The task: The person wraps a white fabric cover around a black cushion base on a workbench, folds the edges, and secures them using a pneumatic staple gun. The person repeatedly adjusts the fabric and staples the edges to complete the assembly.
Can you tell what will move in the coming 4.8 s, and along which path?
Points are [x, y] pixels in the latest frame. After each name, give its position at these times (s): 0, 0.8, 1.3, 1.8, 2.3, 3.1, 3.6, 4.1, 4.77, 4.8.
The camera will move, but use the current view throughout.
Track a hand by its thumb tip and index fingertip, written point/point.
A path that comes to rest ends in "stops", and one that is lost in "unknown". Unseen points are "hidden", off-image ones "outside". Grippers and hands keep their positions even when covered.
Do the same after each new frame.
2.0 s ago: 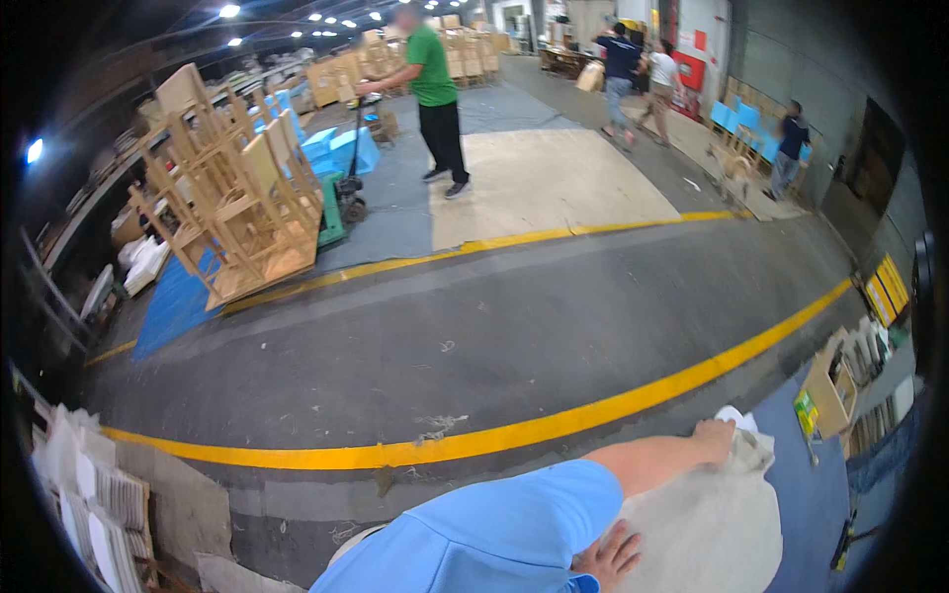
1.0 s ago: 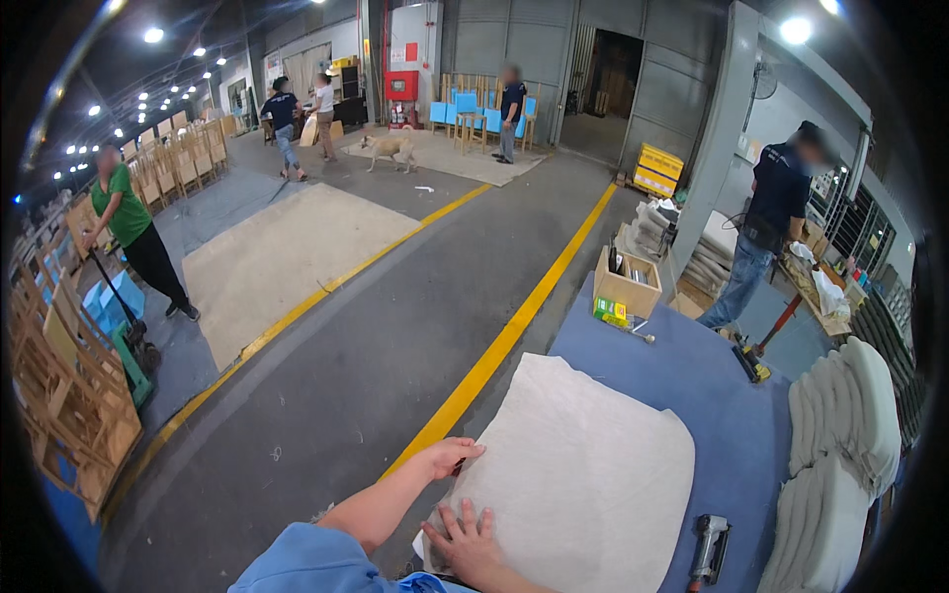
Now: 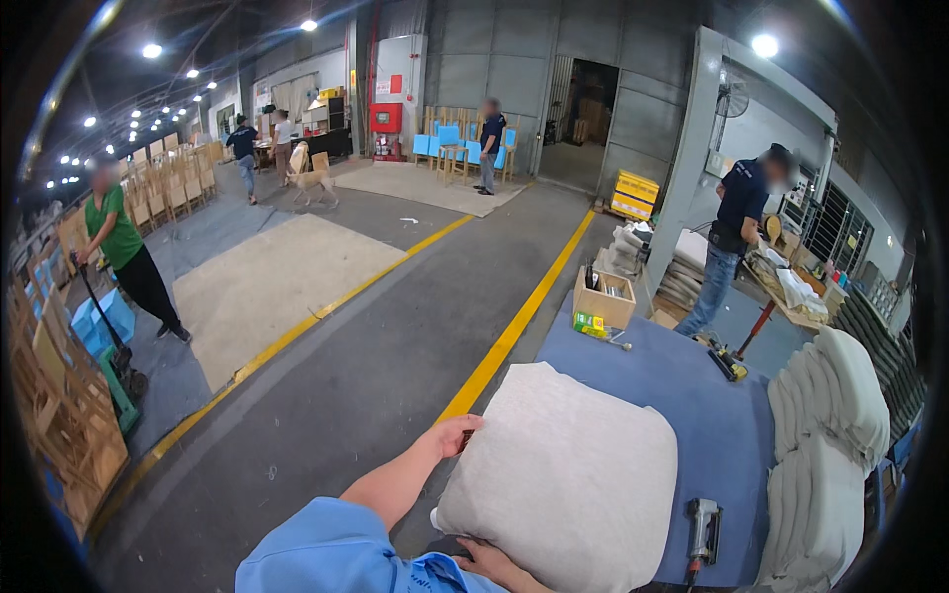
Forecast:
left hand: [495, 418]/[497, 422] [508, 422]/[500, 433] [493, 433]/[491, 449] [478, 439]/[487, 456] [472, 443]/[484, 459] [484, 453]/[486, 474] [486, 445]/[483, 463] [490, 444]/[496, 464] stops
right hand: [454, 561]/[458, 536] [451, 560]/[452, 549] [659, 504]/[677, 479] [577, 494]/[605, 453] [497, 449]/[512, 419] [540, 447]/[566, 414] [523, 438]/[531, 402] [507, 543]/[536, 491] [554, 509]/[575, 462] [554, 510]/[577, 463]

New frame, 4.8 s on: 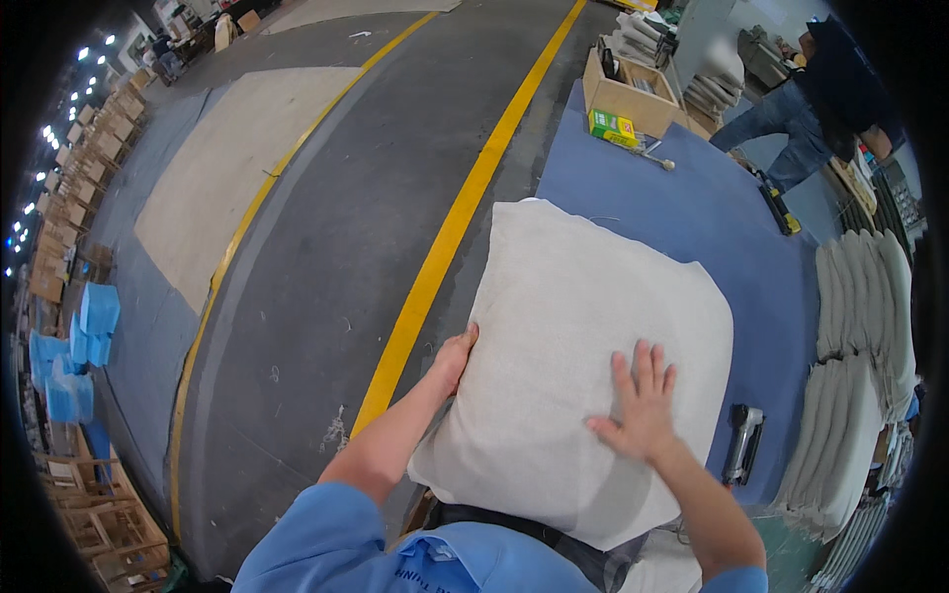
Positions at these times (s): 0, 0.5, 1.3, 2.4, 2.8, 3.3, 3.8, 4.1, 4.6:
black cushion base with white fabric cover: [581, 371] [591, 364] [592, 378] [650, 391] [645, 392] [627, 380] [632, 383] stops
pneumatic staple gun: [743, 442] [743, 442] [743, 442] [743, 442] [743, 442] [737, 421] [748, 550] [637, 563] [619, 531]
left hand: [474, 322]/[487, 341] [473, 327]/[488, 342] [476, 321]/[491, 336] [636, 501]/[623, 484] [619, 502]/[607, 489] [620, 512]/[612, 496] [617, 505]/[620, 491] [624, 503]/[621, 489] [626, 500]/[620, 490]
right hand: [570, 433]/[598, 363] [458, 410]/[471, 348] [709, 372]/[721, 378] [649, 480]/[629, 461] [760, 475]/[760, 472] [727, 428]/[749, 422] [747, 544]/[751, 540] [622, 571]/[653, 538] [598, 543]/[632, 512]

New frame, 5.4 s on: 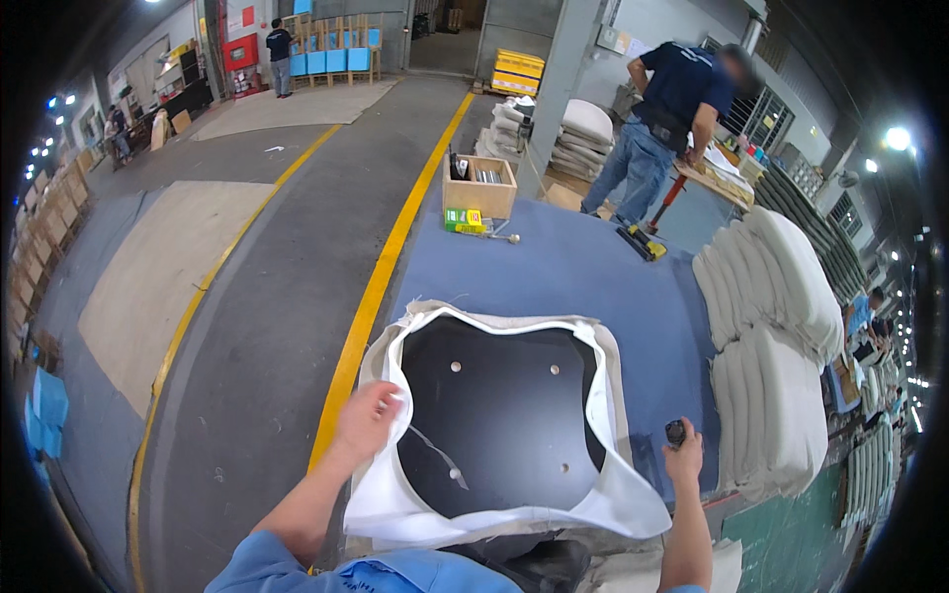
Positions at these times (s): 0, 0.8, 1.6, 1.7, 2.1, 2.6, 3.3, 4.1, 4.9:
black cushion base with white fabric cover: [500, 420] [502, 421] [520, 387] [493, 399] [489, 423] [557, 458] [552, 441] [553, 452] [526, 499]
pneumatic staple gun: [676, 436] [656, 452] stops
left hand: [404, 414]/[400, 398] [381, 368]/[382, 365] [388, 465]/[262, 348] [521, 508]/[581, 406] [602, 450]/[652, 386] [689, 366]/[700, 352] [671, 378]/[684, 371] [578, 428]/[626, 345] [497, 492]/[588, 443]
right hand: [667, 452]/[685, 419] [597, 419]/[607, 413] [607, 421]/[601, 395] [582, 430]/[573, 400] [510, 454]/[495, 447] [697, 493]/[685, 419] [728, 363]/[691, 374] [729, 356]/[675, 387] [701, 368]/[622, 425]

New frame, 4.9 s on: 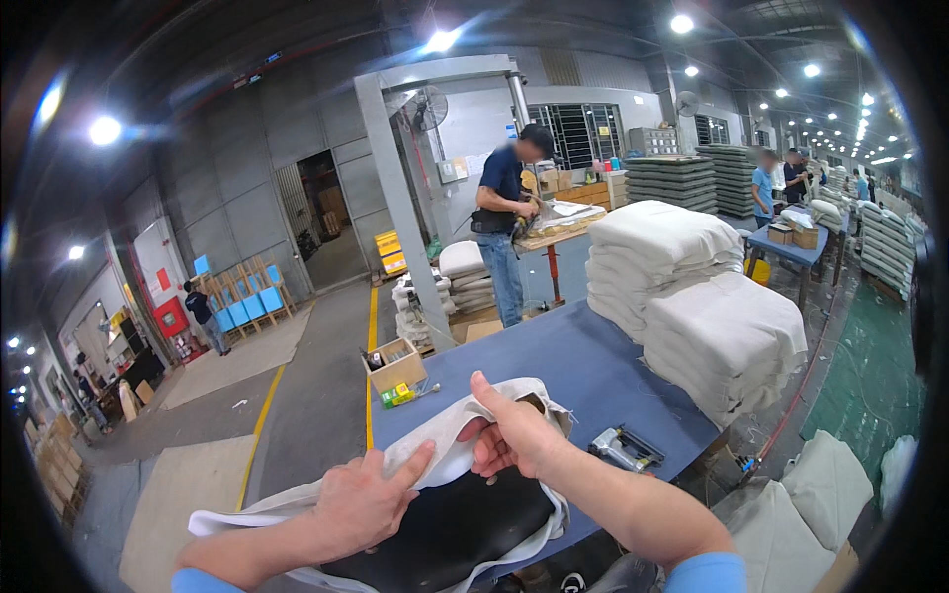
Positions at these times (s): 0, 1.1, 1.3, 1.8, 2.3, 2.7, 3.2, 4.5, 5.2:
black cushion base with white fabric cover: [423, 497] [454, 477] [472, 478] [477, 460] [472, 466] [469, 441] [464, 440] [440, 464] [423, 458]
left hand: [410, 502]/[431, 450] [507, 361]/[531, 378] [528, 396]/[557, 390] [549, 390]/[560, 361] [478, 335]/[524, 327] [499, 350]/[549, 346] [472, 354]/[517, 335] [479, 441]/[511, 383] [446, 436]/[469, 374]
right hand: [479, 381]/[462, 437] [517, 381]/[495, 433] [527, 396]/[517, 445] [485, 459]/[484, 457] [463, 509]/[449, 482] [466, 511]/[449, 483] [469, 519]/[446, 490] [457, 460]/[458, 446] [426, 470]/[424, 466]

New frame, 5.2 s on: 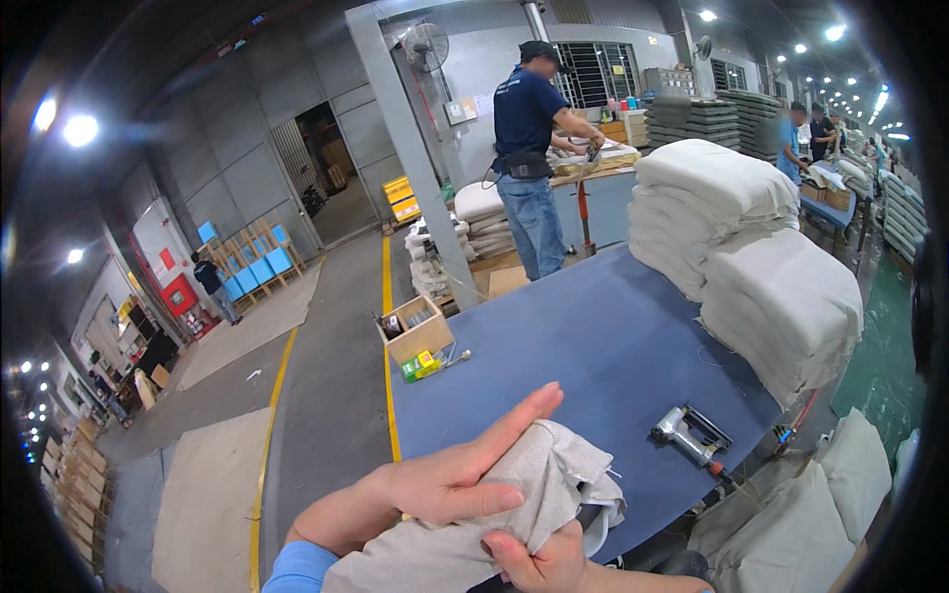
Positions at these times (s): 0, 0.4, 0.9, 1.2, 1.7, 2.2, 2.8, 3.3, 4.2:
black cushion base with white fabric cover: [482, 526] [435, 571] outside outside outside [416, 577] [425, 580] [410, 579] [452, 531]
pneumatic staple gun: [691, 436] [691, 436] [691, 436] [691, 436] [695, 424] [666, 437] [537, 506] [612, 475] [705, 493]
left hand: [518, 496]/[540, 385] [454, 540]/[447, 426] [450, 556]/[440, 439] [398, 592]/[373, 481] outside/[370, 515] [438, 490]/[414, 404] [464, 482]/[450, 393] [428, 492]/[403, 418] [318, 561]/[282, 505]
right hand: [487, 540]/[482, 530] [447, 555]/[441, 546] [485, 537]/[484, 549] [648, 447]/[647, 447] [680, 438]/[687, 422] [651, 457]/[650, 429] [521, 526]/[516, 461] [593, 496]/[598, 434] [551, 543]/[540, 525]

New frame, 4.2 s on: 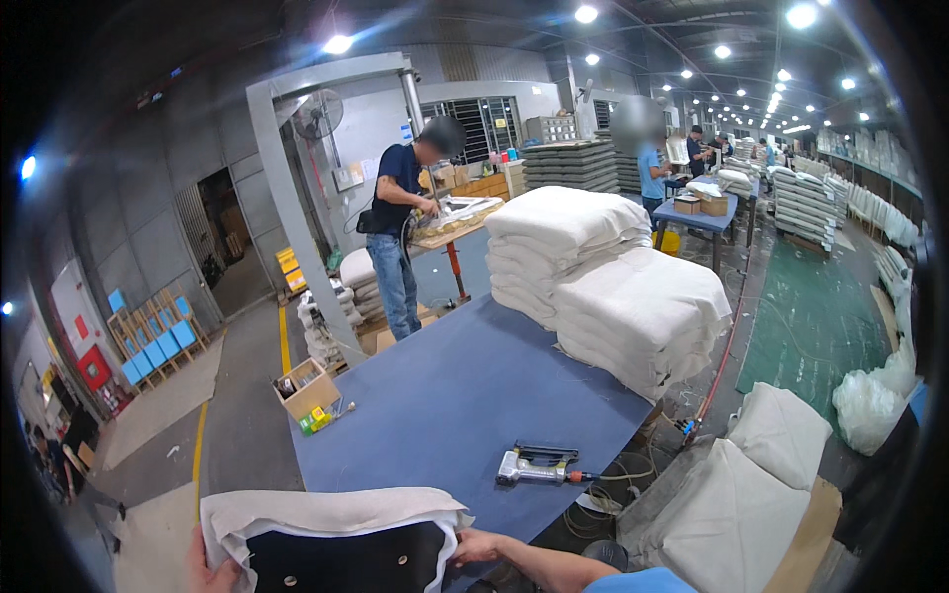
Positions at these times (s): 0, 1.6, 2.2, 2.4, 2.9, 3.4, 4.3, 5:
black cushion base with white fabric cover: [341, 546] [366, 518] [360, 546] [365, 545] [336, 569] [360, 577] [387, 576] [470, 534]
left hand: [236, 564]/[205, 526] [312, 519]/[298, 466] [378, 537]/[343, 507] [369, 532]/[341, 511] [340, 529]/[324, 545] [350, 545]/[334, 560] [402, 528]/[405, 529] [469, 534]/[451, 526]
right hand: [440, 556]/[428, 544] [480, 495]/[453, 495] [475, 452]/[461, 472] [483, 449]/[477, 446] [393, 489]/[358, 464] [410, 525]/[401, 504] [432, 561]/[424, 554] outside

